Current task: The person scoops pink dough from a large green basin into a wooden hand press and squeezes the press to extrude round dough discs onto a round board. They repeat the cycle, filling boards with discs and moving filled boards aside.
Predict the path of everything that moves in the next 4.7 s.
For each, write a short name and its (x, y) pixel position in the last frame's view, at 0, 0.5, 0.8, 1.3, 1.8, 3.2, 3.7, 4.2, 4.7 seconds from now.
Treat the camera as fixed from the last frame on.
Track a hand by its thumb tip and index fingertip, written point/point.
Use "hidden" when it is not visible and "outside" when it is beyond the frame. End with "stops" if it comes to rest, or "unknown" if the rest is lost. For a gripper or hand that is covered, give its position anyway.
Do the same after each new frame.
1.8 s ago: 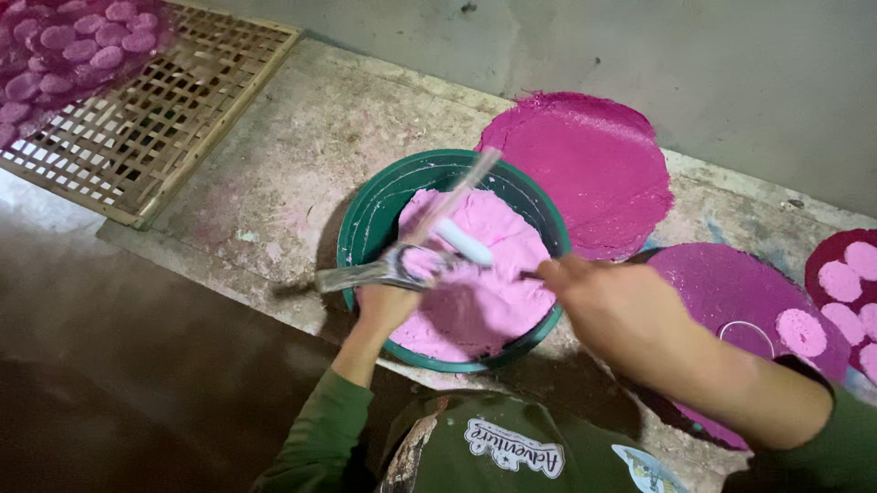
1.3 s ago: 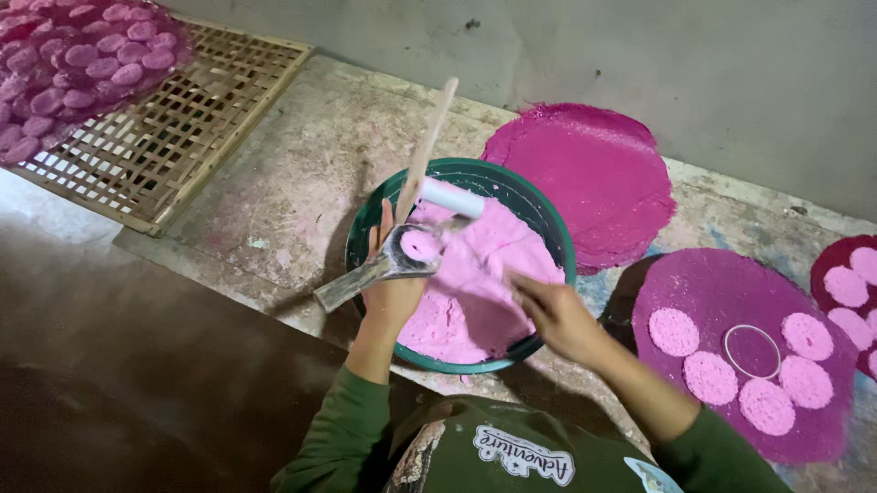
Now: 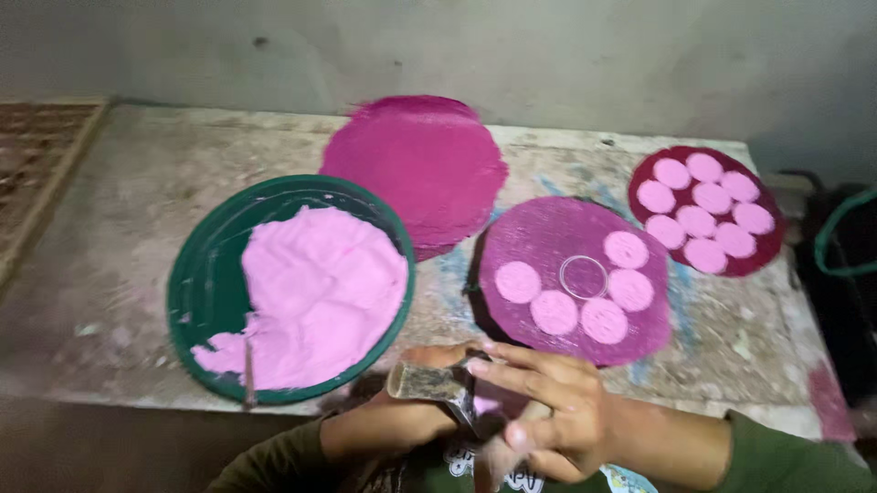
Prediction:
wooden hand press: (480, 404) (614, 303) (656, 306) (621, 258) (616, 258) (608, 245) (739, 290) (766, 306) (636, 263)
white ring mold: (582, 277) (582, 277) (582, 277) (582, 277) (582, 277) (582, 277) (590, 275) (554, 239) (544, 255)
left hand: (481, 403)/(484, 379) (569, 325)/(581, 292) (573, 224)/(619, 200) (543, 192)/(555, 194) (540, 198)/(552, 198) (550, 176)/(568, 178) (581, 306)/(594, 245) (554, 268)/(554, 208) (553, 202)/(571, 190)
right hand: (526, 445)/(502, 425) (708, 362)/(617, 349) (715, 340)/(651, 363) (663, 271)/(661, 319) (654, 270)/(661, 318) (640, 269)/(624, 283) (765, 339)/(712, 313) (789, 357)/(736, 325) (673, 300)/(646, 326)

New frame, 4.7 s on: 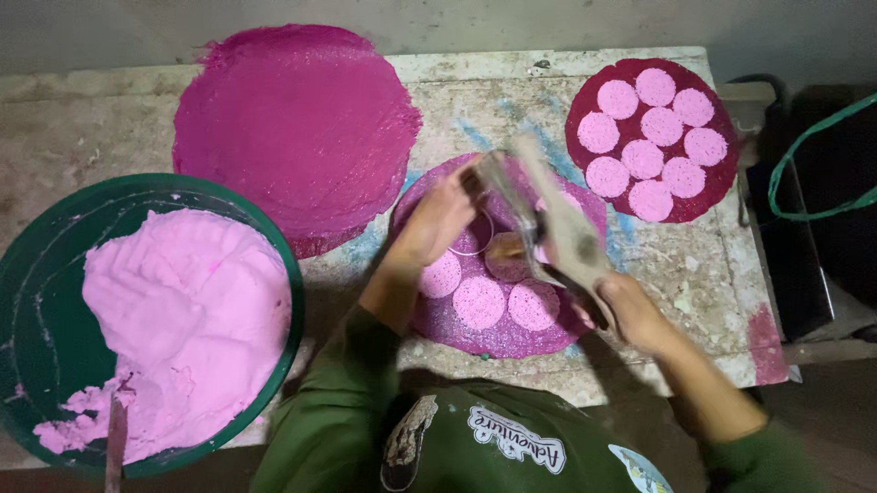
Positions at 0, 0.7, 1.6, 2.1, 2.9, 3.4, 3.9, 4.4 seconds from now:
wooden hand press: (562, 244) (475, 214) (482, 194) (484, 182) (563, 168) (653, 226) (659, 263) (595, 331)
white ring mold: (469, 230) (469, 230) (469, 230) (469, 230) (465, 228) (465, 227) (512, 185) (499, 189)
left hand: (453, 186)/(482, 158) (372, 161)/(396, 178) (383, 145)/(405, 159) (386, 127)/(418, 138) (445, 255)/(453, 221) (466, 263)/(465, 191) (542, 234)/(545, 154) (596, 442)/(638, 407)
right hand: (604, 279)/(578, 303) (506, 221)/(534, 242) (512, 205)/(533, 223) (523, 192)/(537, 208) (592, 205)/(576, 227) (674, 278)/(622, 284) (682, 307)/(625, 335) (590, 348)/(582, 415)

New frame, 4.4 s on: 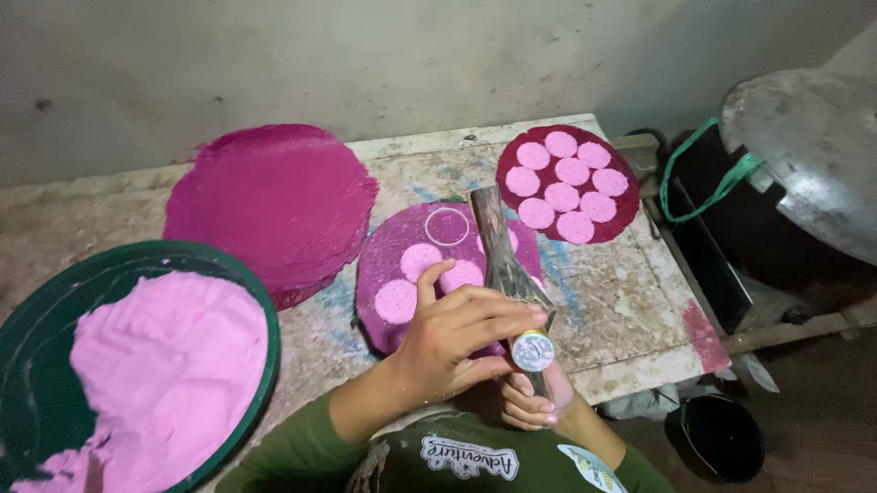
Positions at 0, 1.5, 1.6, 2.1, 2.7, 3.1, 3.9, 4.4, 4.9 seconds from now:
wooden hand press: (518, 301) (93, 476) (144, 450) (101, 447) (118, 430) (45, 430) (19, 447) (8, 449) (8, 442)
wooden-handled dough spatula: (93, 472) (93, 472) (93, 472) (93, 472) (93, 472) (93, 472) (89, 435) (123, 412) (140, 473)
left hand: (517, 366)/(534, 322) outside/(150, 485) (175, 482)/(205, 470) (168, 475)/(175, 450) (176, 455)/(192, 438) (75, 453)/(79, 437) (55, 438)/(57, 444) (51, 439)/(30, 432) (50, 431)/(30, 424)
right hand: (533, 336)/(534, 392) (239, 367)/(203, 367) (207, 351)/(162, 354) (194, 414)/(112, 442) (162, 431)/(99, 433) (171, 366)/(146, 360) (153, 422)/(157, 407) (178, 389)/(153, 380) (224, 447)/(171, 447)

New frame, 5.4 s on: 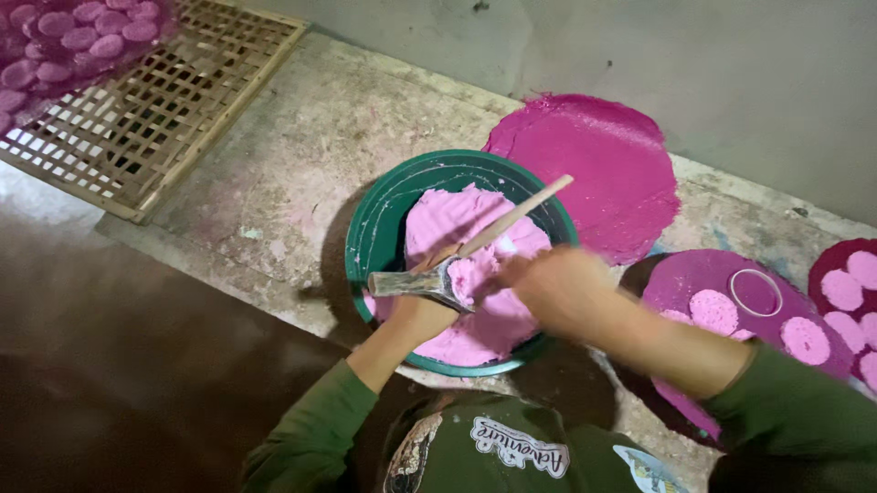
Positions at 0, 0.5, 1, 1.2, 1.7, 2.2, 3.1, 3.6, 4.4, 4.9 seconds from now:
wooden hand press: (449, 277) (448, 272) (450, 268) (415, 256) (418, 258) (400, 226) (572, 329) (654, 429) outside outside
wooden-handled dough spatula: (491, 285) (479, 282) (479, 272) (524, 272) (512, 269) (490, 288) (456, 318) (439, 333) stops
round purple mesh mat: (747, 336) (747, 336) (747, 336) (747, 336) (747, 336) (747, 336) (747, 336) (747, 336) (732, 352) (706, 348)
left hand: (472, 294)/(463, 258) (468, 282)/(461, 248) (459, 282)/(456, 233) (439, 268)/(435, 233) (437, 265)/(435, 249) (424, 238)/(408, 208) (527, 369)/(542, 342) (650, 443)/(673, 403) (677, 276)/(674, 257) (617, 331)/(600, 302)
right hand: (529, 290)/(512, 273) (524, 297)/(516, 278) (509, 293)/(504, 273) (559, 295)/(547, 276) (531, 282)/(521, 264) (500, 296)/(484, 277) (679, 289)/(651, 203) (693, 472)/(717, 450) outside outside/(805, 456)

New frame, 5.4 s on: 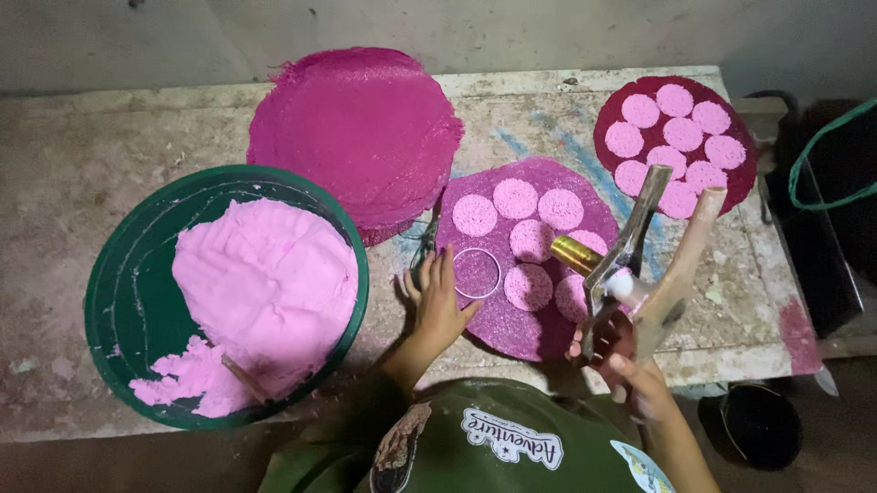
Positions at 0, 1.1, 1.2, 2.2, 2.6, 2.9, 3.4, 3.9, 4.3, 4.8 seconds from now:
wooden hand press: (637, 290) (504, 232) (495, 232) (484, 238) (493, 225) (491, 222) (583, 233) (655, 276) (663, 289) (641, 298)
white ring mold: (474, 273) (476, 260) (476, 260) (476, 260) (476, 260) (476, 260) (482, 258) (484, 259) (482, 295) (486, 313)
left hand: (481, 305)/(444, 247) (407, 185)/(421, 188) (396, 187)/(413, 188) (405, 185)/(414, 191) (415, 170)/(425, 176) (408, 168)/(420, 173) (463, 278)/(473, 246) (494, 284)/(464, 226) (492, 321)/(459, 255) (492, 341)/(463, 277)
right hand: (611, 362)/(589, 322) (542, 249)/(564, 289) (533, 248)/(555, 273) (514, 256)/(536, 281) (521, 242)/(541, 264) (519, 242)/(533, 255) (613, 281)/(578, 285) (679, 325)/(628, 308) (687, 349)/(630, 322) (669, 356)/(617, 331)

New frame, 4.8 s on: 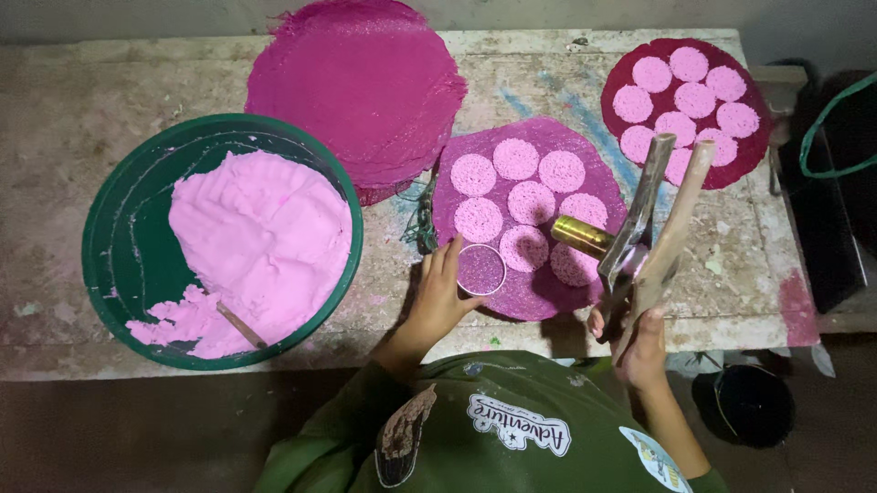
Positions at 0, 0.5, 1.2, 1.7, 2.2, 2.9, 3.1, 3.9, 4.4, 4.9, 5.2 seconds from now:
wooden hand press: (636, 257) (519, 267) (491, 246) (472, 242) (504, 204) (326, 417) (232, 332) (257, 282) (243, 272) (220, 277) (226, 283)
white ring mold: (480, 270) (479, 272) (479, 274) (479, 274) (477, 275) (470, 272) (470, 272) (470, 272) (470, 272) (473, 266) (415, 199)
left hand: (486, 300)/(458, 235) (399, 190)/(457, 185) (394, 210)/(419, 223) (372, 201)/(401, 213) (484, 243)/(485, 197) (285, 399)/(314, 369) (184, 370)/(235, 335) (272, 333)/(273, 305) (261, 321)/(259, 296) (254, 324)/(247, 305) (261, 315)/(252, 298)
right hand: (660, 313)/(610, 292) (562, 272)/(561, 313) (524, 252)/(550, 278) (507, 251)/(522, 263) (543, 252)/(570, 219) (418, 435)/(438, 388) (383, 278)/(381, 261) (319, 281)/(269, 285) (414, 245)/(408, 200) (463, 293)/(493, 247) (413, 230)/(433, 178)

